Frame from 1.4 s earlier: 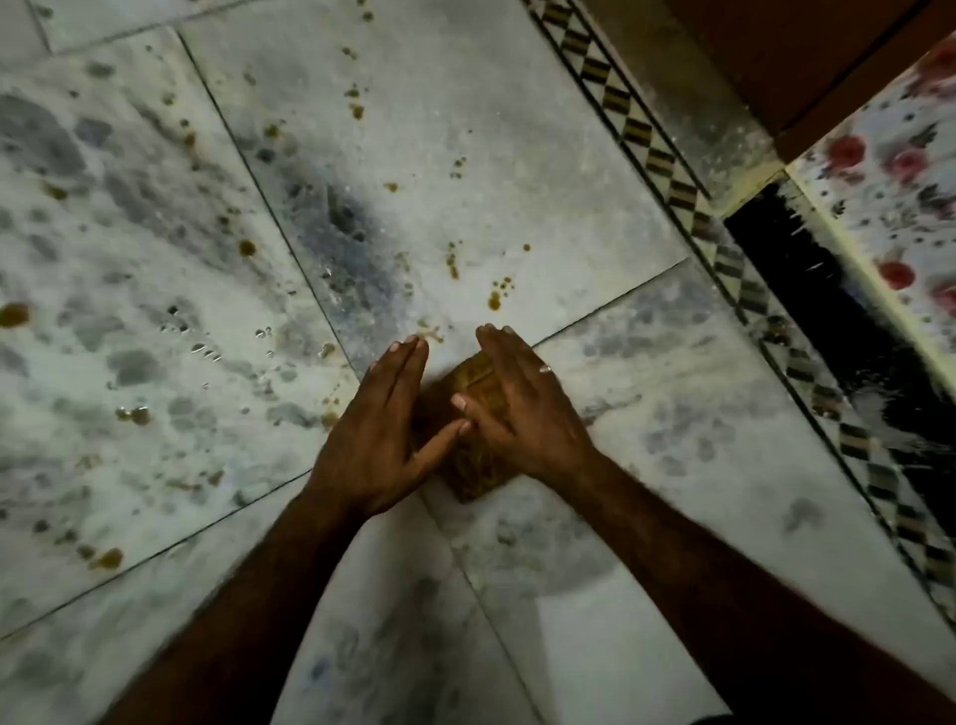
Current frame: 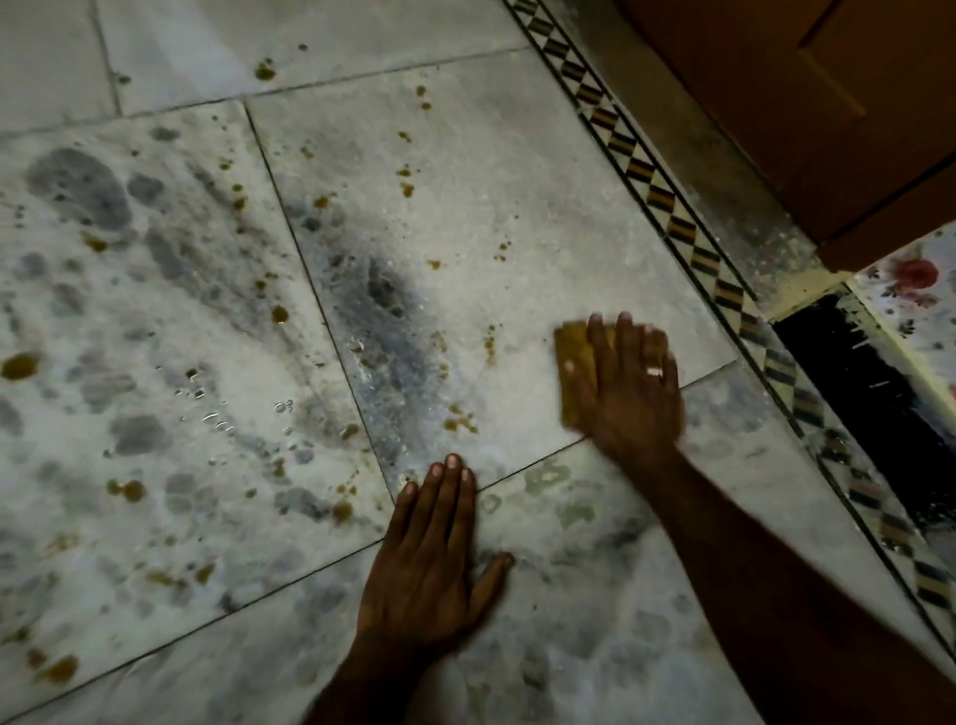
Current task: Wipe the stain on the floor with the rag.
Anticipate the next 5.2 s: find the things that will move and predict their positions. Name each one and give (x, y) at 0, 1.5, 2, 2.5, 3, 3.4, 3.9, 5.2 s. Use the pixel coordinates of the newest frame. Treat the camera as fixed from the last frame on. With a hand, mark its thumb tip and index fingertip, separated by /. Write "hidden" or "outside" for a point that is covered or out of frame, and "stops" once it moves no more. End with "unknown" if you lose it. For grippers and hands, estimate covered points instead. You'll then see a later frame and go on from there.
mustard-yellow patterned rag: (609, 377) (388, 432) (268, 464) (163, 514) (26, 609) outside outside outside
left hand: (499, 552)/(460, 474) (304, 667)/(245, 607) (221, 680)/(149, 633) outside/(8, 716) outside outside outside outside
right hand: (578, 366)/(606, 321) (330, 443)/(351, 382) (202, 491)/(209, 419) (92, 555)/(90, 478) outside outside outside outside

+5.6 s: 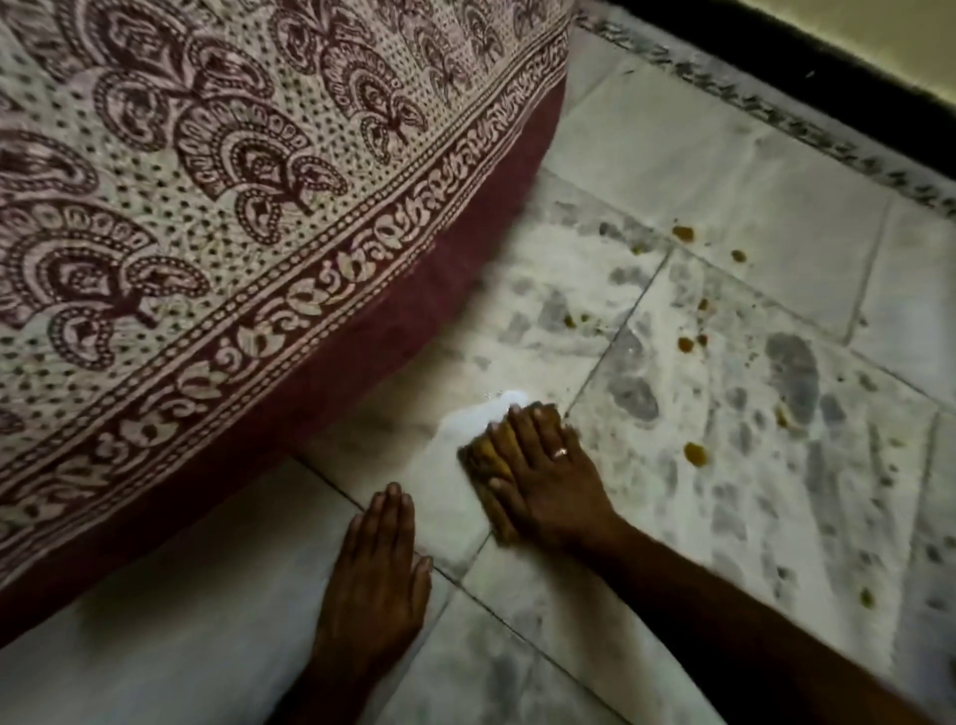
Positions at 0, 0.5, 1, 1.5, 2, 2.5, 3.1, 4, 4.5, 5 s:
mustard-yellow patterned rag: (521, 469) (551, 401) (560, 384) (577, 383) (595, 484) (587, 555) (652, 567) outside (858, 691) outside
left hand: (420, 558)/(399, 503) (457, 491)/(432, 443) (470, 479)/(434, 434) (469, 479)/(439, 435) (485, 483)/(447, 437) (502, 480)/(468, 438) (584, 497)/(567, 446) (666, 581)/(639, 508) (754, 631)/(720, 560) (763, 621)/(754, 558)
right hand: (499, 471)/(503, 420) (519, 396)/(536, 353) (528, 380)/(544, 338) (546, 377)/(560, 338) (571, 491)/(569, 442) (552, 564)/(553, 505) (617, 561)/(635, 510) outside/(775, 672) (824, 659)/(847, 624) (947, 717)/outside

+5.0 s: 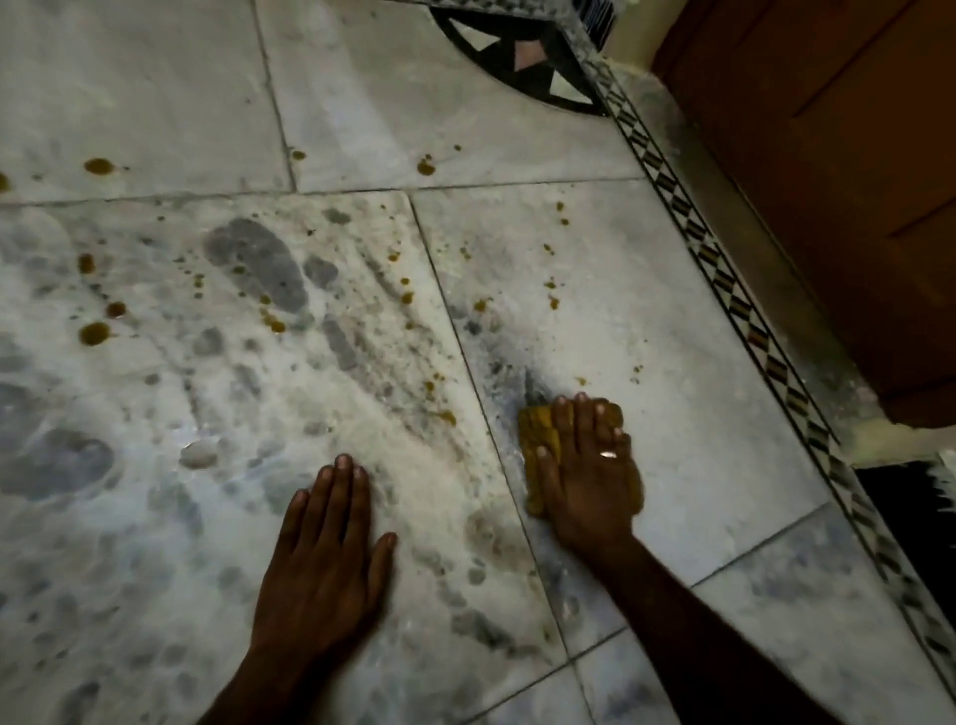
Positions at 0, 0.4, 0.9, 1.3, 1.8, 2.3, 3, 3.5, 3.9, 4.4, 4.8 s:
mustard-yellow patterned rag: (580, 457) (567, 554) (615, 487) (677, 455) (694, 476) (600, 389) (556, 410) (452, 487) (478, 407) (412, 481) (238, 447)
left hand: (384, 537)/(352, 478) (408, 535)/(386, 479) (546, 486)/(536, 440) (547, 493)/(544, 436) (551, 490)/(542, 434) (550, 485)/(534, 430) (485, 510)/(468, 451) (374, 511)/(338, 463) (370, 495)/(338, 439) (288, 535)/(253, 477) (149, 545)/(91, 503)
right hand: (548, 446)/(566, 408) (538, 567)/(543, 507) (589, 481)/(599, 438) (652, 431)/(674, 408) (672, 459)/(683, 433) (569, 382)/(576, 347) (522, 404)/(531, 362) (410, 518)/(399, 458) (438, 411)/(445, 363) (380, 504)/(364, 442) (183, 476)/(172, 410)

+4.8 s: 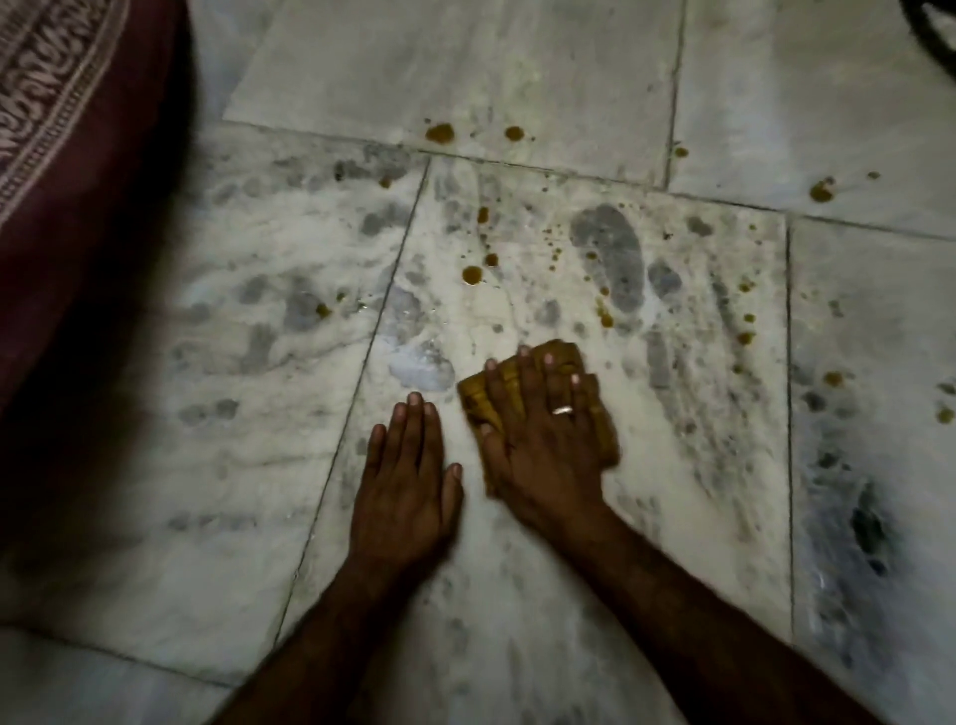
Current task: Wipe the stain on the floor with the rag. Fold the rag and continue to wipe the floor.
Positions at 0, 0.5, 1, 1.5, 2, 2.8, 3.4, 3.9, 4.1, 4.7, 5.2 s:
mustard-yellow patterned rag: (538, 419) (488, 372) (426, 436) (445, 479) (520, 480) (539, 420) (394, 413) (413, 461) (426, 446) (445, 422) (415, 402)
left hand: (451, 464)/(425, 409) (384, 477)/(359, 421) (351, 456)/(324, 400) (297, 447)/(338, 381) (473, 592)/(534, 504) (515, 415)/(564, 334) (372, 404)/(321, 289) (368, 452)/(376, 434) (387, 398)/(388, 380) (366, 401)/(362, 352) (310, 374)/(294, 324)
right hand: (492, 423)/(501, 364) (444, 378)/(452, 326) (388, 488)/(363, 435) (464, 429)/(453, 428) (584, 504)/(576, 486) (626, 385)/(672, 291) (463, 435)/(446, 363) (471, 458)/(468, 435) (467, 393)/(481, 356) (401, 424)/(438, 371) (376, 425)/(392, 362)

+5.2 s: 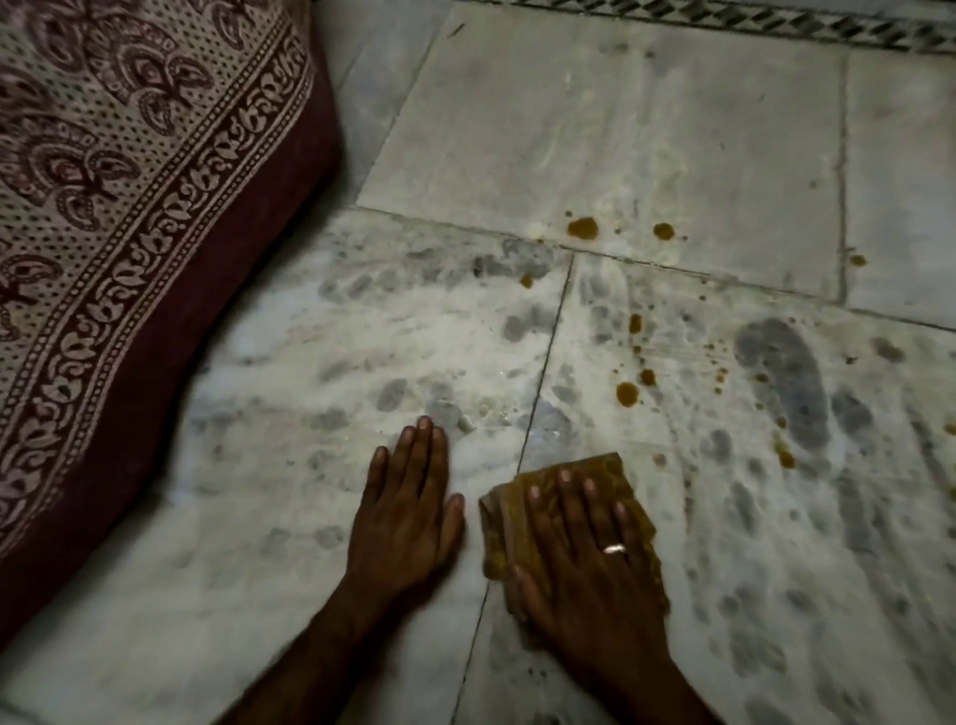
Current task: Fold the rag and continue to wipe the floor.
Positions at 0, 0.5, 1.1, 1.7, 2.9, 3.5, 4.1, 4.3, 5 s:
mustard-yellow patterned rag: (572, 541) (485, 448) (476, 427) (495, 427) (677, 395) (698, 364) (782, 441) (709, 409) (862, 562)
left hand: (451, 493)/(432, 433) (423, 490)/(404, 427) (428, 490)/(405, 432) (432, 494)/(410, 438) (575, 411)/(562, 357) (568, 415)/(562, 356) (578, 418)/(560, 359) (597, 433)/(582, 374) (772, 486)/(768, 429)
right hand: (526, 563)/(544, 490) (440, 474)/(435, 416) (437, 445)/(431, 389) (459, 451)/(449, 394) (635, 389)/(662, 336) (656, 357)/(685, 308) (736, 426)/(765, 381) (667, 401)/(689, 352) (806, 546)/(841, 492)

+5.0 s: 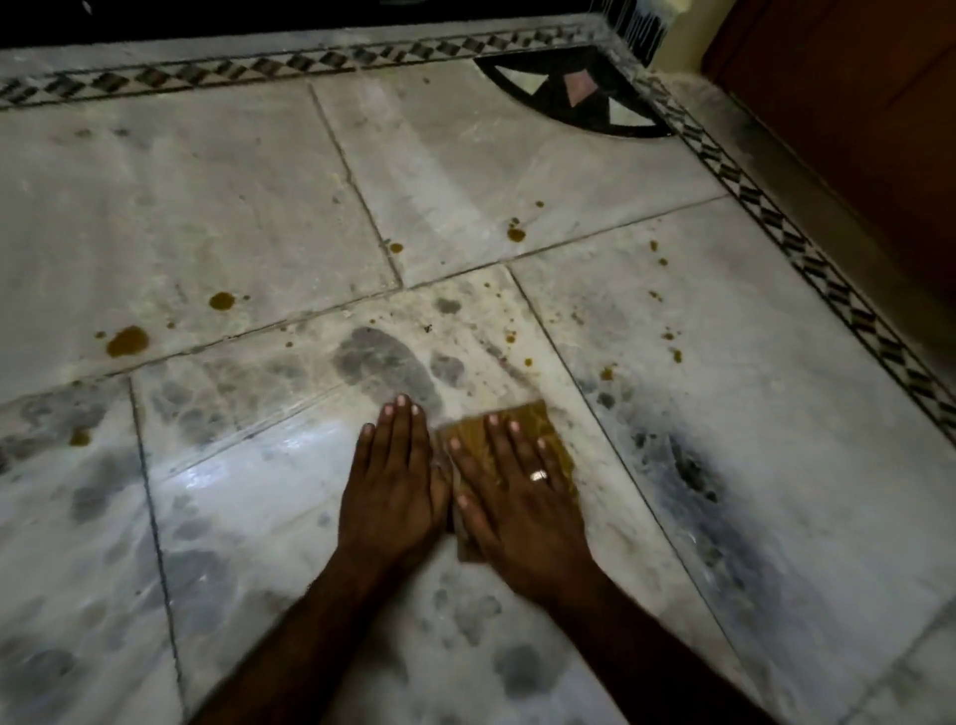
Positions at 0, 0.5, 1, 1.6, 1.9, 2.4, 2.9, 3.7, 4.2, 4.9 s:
mustard-yellow patterned rag: (505, 478) (578, 380) (601, 378) (563, 441) (568, 439) (642, 415) (666, 434) (773, 381) (781, 399) (731, 365)
left hand: (429, 465)/(408, 418) (503, 413)/(482, 363) (499, 447)/(474, 383) (505, 447)/(475, 386) (495, 438)/(477, 386) (501, 420)/(474, 373) (560, 392)/(522, 357) (594, 391)/(556, 355) (599, 392)/(559, 355) (616, 344)/(587, 310)
right hand: (470, 495)/(467, 437) (541, 378)/(553, 336) (569, 376)/(574, 334) (553, 467)/(518, 413) (550, 467)/(518, 417) (618, 439)/(597, 381) (644, 462)/(617, 408) (744, 390)/(739, 347) (748, 410)/(742, 361) (704, 376)/(698, 330)

